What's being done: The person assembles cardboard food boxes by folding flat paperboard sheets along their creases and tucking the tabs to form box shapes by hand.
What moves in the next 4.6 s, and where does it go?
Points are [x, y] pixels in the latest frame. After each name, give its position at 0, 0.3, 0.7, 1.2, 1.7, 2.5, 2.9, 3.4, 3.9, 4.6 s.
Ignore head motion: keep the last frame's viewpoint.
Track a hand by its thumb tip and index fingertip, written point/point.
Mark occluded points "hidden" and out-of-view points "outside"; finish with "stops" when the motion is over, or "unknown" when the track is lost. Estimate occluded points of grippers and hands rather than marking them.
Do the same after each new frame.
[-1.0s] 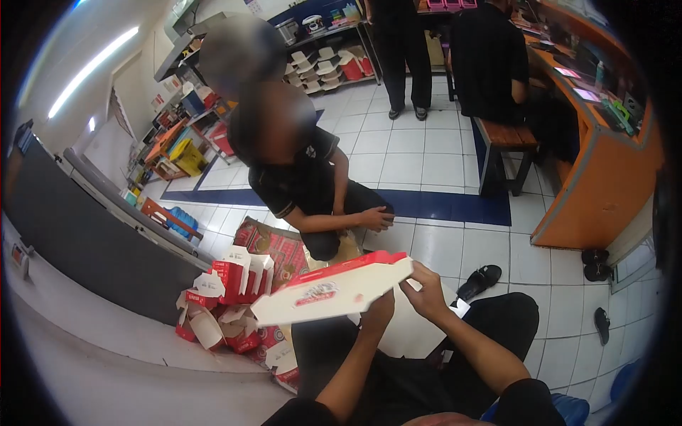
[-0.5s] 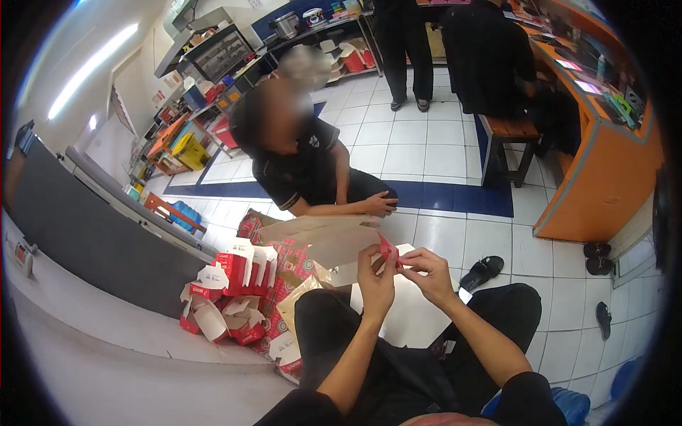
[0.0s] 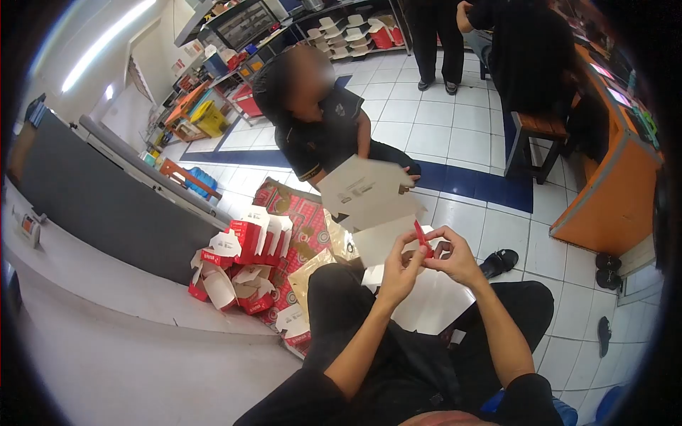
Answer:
red and white paperboard food box: [382, 211] [423, 248] [416, 253] [412, 247] [405, 240] [397, 249] [393, 271] [406, 324] [408, 331] [404, 334]
left hand: [423, 248]/[419, 233] [409, 255]/[412, 243] [405, 256]/[402, 250] [407, 255]/[404, 253] [405, 246]/[392, 225] [393, 276]/[393, 273] [398, 284]/[389, 281] [417, 330]/[419, 323] [411, 348]/[418, 340] [407, 359]/[418, 350]
right hand: [426, 256]/[429, 238] [444, 232]/[436, 221] [432, 253]/[425, 240] [425, 258]/[424, 245] [425, 266]/[425, 233] [436, 247]/[432, 219] [433, 254]/[425, 254] [453, 334]/[450, 337] [428, 347]/[436, 344] [415, 361]/[424, 355]

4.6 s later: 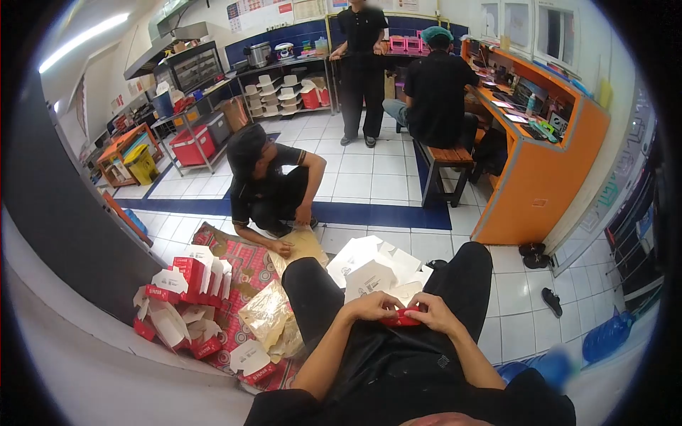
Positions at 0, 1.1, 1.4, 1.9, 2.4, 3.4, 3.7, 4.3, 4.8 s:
red and white paperboard food box: [388, 296] [378, 255] [364, 257] [370, 263] [351, 250] [355, 244] [367, 244] [365, 240] [360, 234]
left hand: [397, 317]/[402, 312] [373, 261]/[374, 255] [373, 260]/[372, 247] [381, 265]/[383, 261] [360, 239]/[348, 228] [389, 246]/[382, 232] [403, 240]/[398, 227] [399, 230]/[396, 221] [390, 225]/[386, 218]
right hand: [407, 313]/[411, 308] [458, 283]/[463, 267] [458, 283]/[464, 267] [406, 225]/[414, 193] [374, 260]/[373, 223] [388, 236]/[394, 230] [392, 237]/[398, 230] [397, 232]/[396, 228] [395, 234]/[392, 226]

